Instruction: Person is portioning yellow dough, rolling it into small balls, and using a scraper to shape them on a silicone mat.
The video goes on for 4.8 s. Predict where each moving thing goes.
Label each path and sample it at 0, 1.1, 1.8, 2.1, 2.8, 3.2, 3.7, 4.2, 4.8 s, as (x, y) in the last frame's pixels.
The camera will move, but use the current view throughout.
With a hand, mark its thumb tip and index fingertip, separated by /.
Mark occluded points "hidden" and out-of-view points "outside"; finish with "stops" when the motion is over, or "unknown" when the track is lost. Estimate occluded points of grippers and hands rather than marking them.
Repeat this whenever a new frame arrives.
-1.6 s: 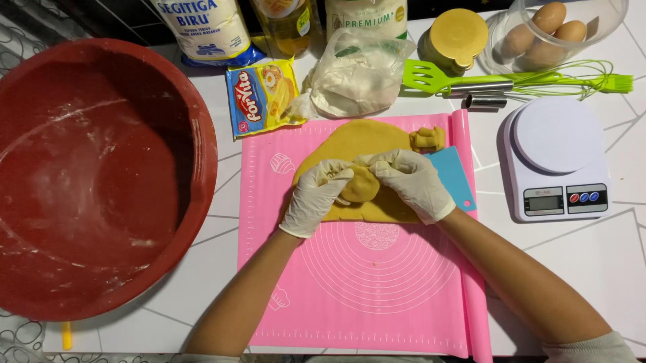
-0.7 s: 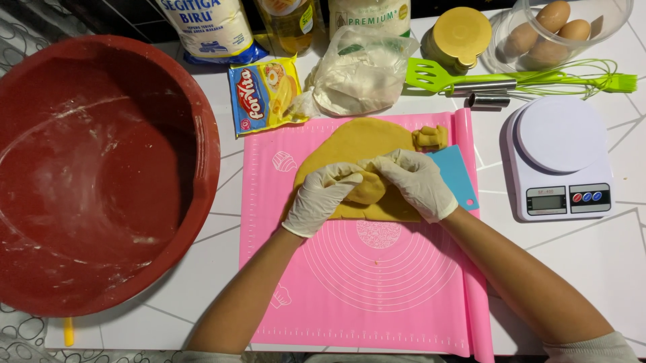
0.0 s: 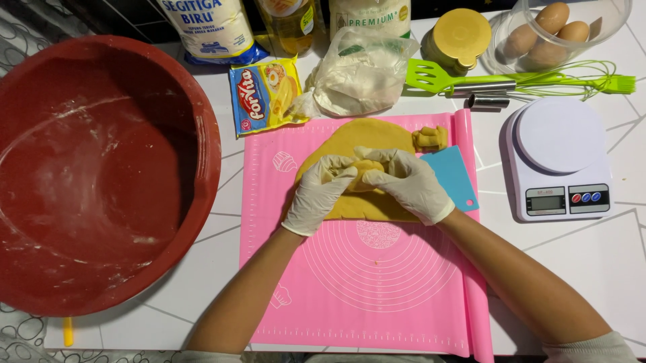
small round piece of yellow dough: (365, 174) (369, 169) (365, 163) (365, 163) (357, 164) (362, 173) stops
left hand: (355, 173)/(348, 160) (360, 181)/(353, 162) (357, 171)/(352, 149) (363, 173)/(358, 159) (357, 177)/(349, 160) (360, 174)/(358, 167) (341, 173)/(345, 168) (350, 171)/(349, 177) (334, 157)/(344, 157)
right hand: (349, 173)/(354, 154) (356, 167)/(363, 150) (348, 169)/(358, 144) (353, 168)/(364, 139) (358, 173)/(367, 146) (355, 165)/(359, 149) (353, 168)/(361, 151) (350, 170)/(359, 154) (359, 169)/(367, 155)

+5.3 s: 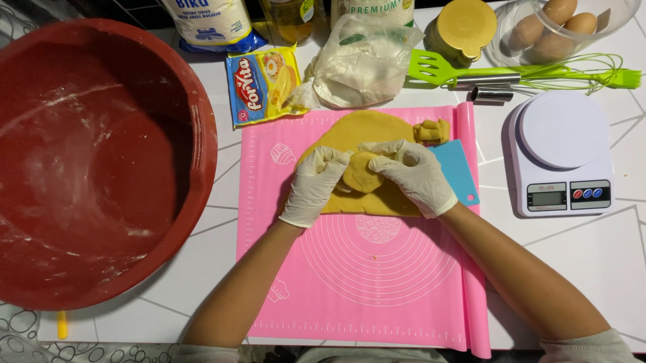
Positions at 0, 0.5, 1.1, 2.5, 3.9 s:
small round piece of yellow dough: (362, 171) (367, 169) (369, 166) (356, 184) (364, 182)
left hand: (344, 156)/(342, 157) (348, 155)/(349, 157) (355, 159)/(351, 159) (364, 162)/(360, 163) (363, 172)/(359, 164)
right hand: (356, 160)/(362, 143) (362, 157)/(368, 143) (362, 148)/(371, 139) (366, 174)/(363, 159) (365, 161)/(370, 161)

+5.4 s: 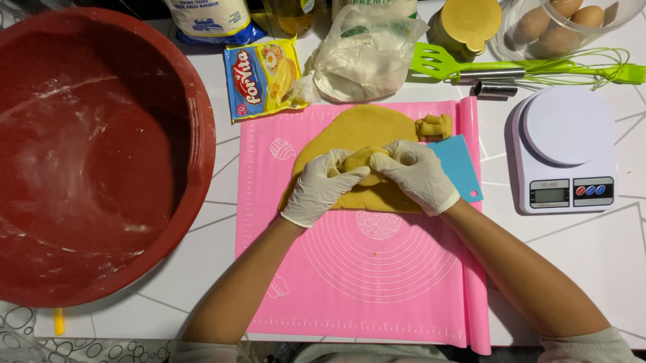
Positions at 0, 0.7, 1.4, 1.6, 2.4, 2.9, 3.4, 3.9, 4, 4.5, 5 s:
left hand: (362, 176)/(354, 158) (364, 166)/(361, 157) (353, 161)/(354, 154) (360, 162)/(353, 157) (363, 165)/(355, 151) (365, 162)/(357, 155) (362, 169)/(358, 158) (371, 170)/(362, 154) (371, 170)/(363, 153) (369, 169)/(363, 157) (364, 168)/(358, 153)
right hand: (369, 161)/(378, 160) (365, 157)/(369, 156) (370, 155)/(372, 150) (369, 151)/(369, 144) (361, 154)/(364, 137) (358, 154)/(361, 140) (369, 147)/(367, 145) (369, 149)/(369, 149) (366, 152)/(366, 150) (366, 147)/(367, 139) (369, 148)/(368, 142)

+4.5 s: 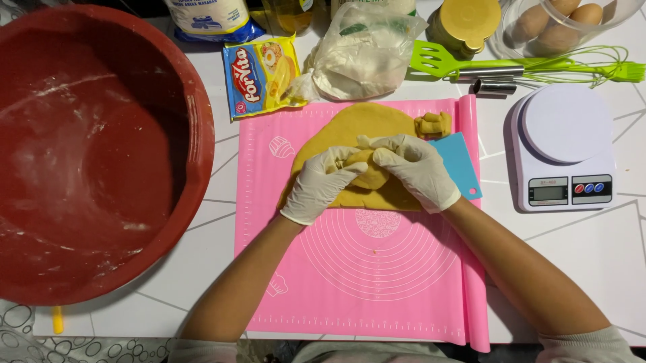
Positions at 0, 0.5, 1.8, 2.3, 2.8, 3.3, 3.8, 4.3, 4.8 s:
small round piece of yellow dough: (367, 169) (367, 165) (368, 164) (368, 153) (368, 153) (365, 162) (368, 163) (365, 162) (368, 171)
right hand: (366, 144)/(366, 137) (368, 145)/(367, 139) (353, 164)/(358, 139) (362, 154)/(371, 129) (362, 142)/(370, 121) (363, 147)/(365, 128) (348, 165)/(354, 146) (357, 144)/(359, 135) (354, 154)/(358, 149)

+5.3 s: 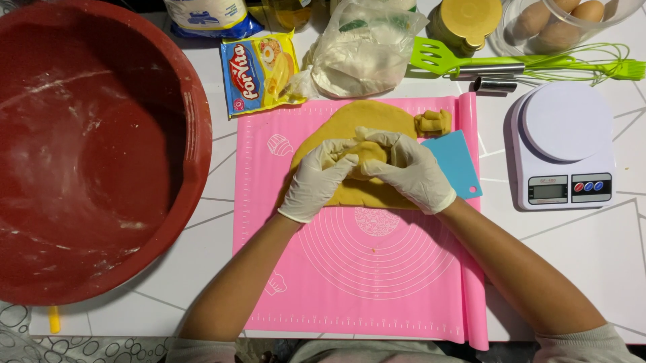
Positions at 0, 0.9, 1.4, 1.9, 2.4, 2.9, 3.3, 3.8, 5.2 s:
small round piece of yellow dough: (365, 158) (361, 156) (363, 162) (363, 165) (366, 172) (366, 168) (368, 159) (367, 160) (369, 166)
left hand: (355, 156)/(353, 143) (359, 154)/(353, 138) (363, 170)/(354, 152) (364, 175)/(359, 156) (367, 176)/(362, 162) (362, 163)/(356, 156) (362, 166)/(352, 154) (368, 160)/(357, 149) (364, 169)/(355, 154)
right hand: (345, 165)/(354, 135) (349, 163)/(360, 134) (358, 151)/(365, 136) (367, 155)/(367, 133) (360, 157)/(361, 152) (362, 146)/(364, 133) (359, 152)/(363, 129) (343, 164)/(348, 134) (361, 148)/(367, 133)

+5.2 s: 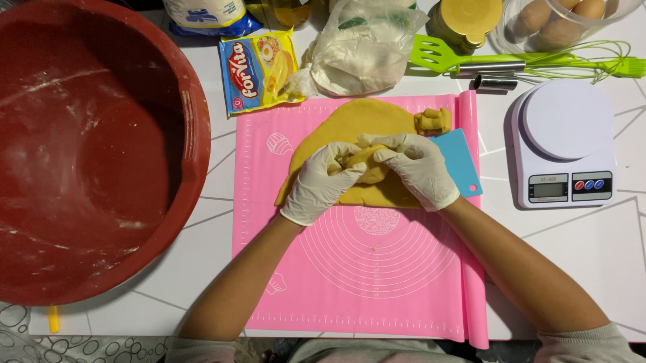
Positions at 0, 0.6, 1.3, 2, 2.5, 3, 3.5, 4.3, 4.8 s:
left hand: (363, 168)/(355, 153) (364, 161)/(359, 157) (368, 166)/(361, 156) (363, 164)/(352, 150) (364, 168)/(354, 156) (364, 167)/(355, 153) (357, 151)/(354, 138) (367, 160)/(363, 144) (359, 166)/(351, 148)
right hand: (360, 147)/(366, 131) (362, 157)/(368, 144) (358, 153)/(359, 140) (350, 161)/(357, 136) (353, 159)/(358, 137) (356, 150)/(362, 135) (353, 152)/(363, 127) (364, 149)/(368, 137) (361, 147)/(364, 135)

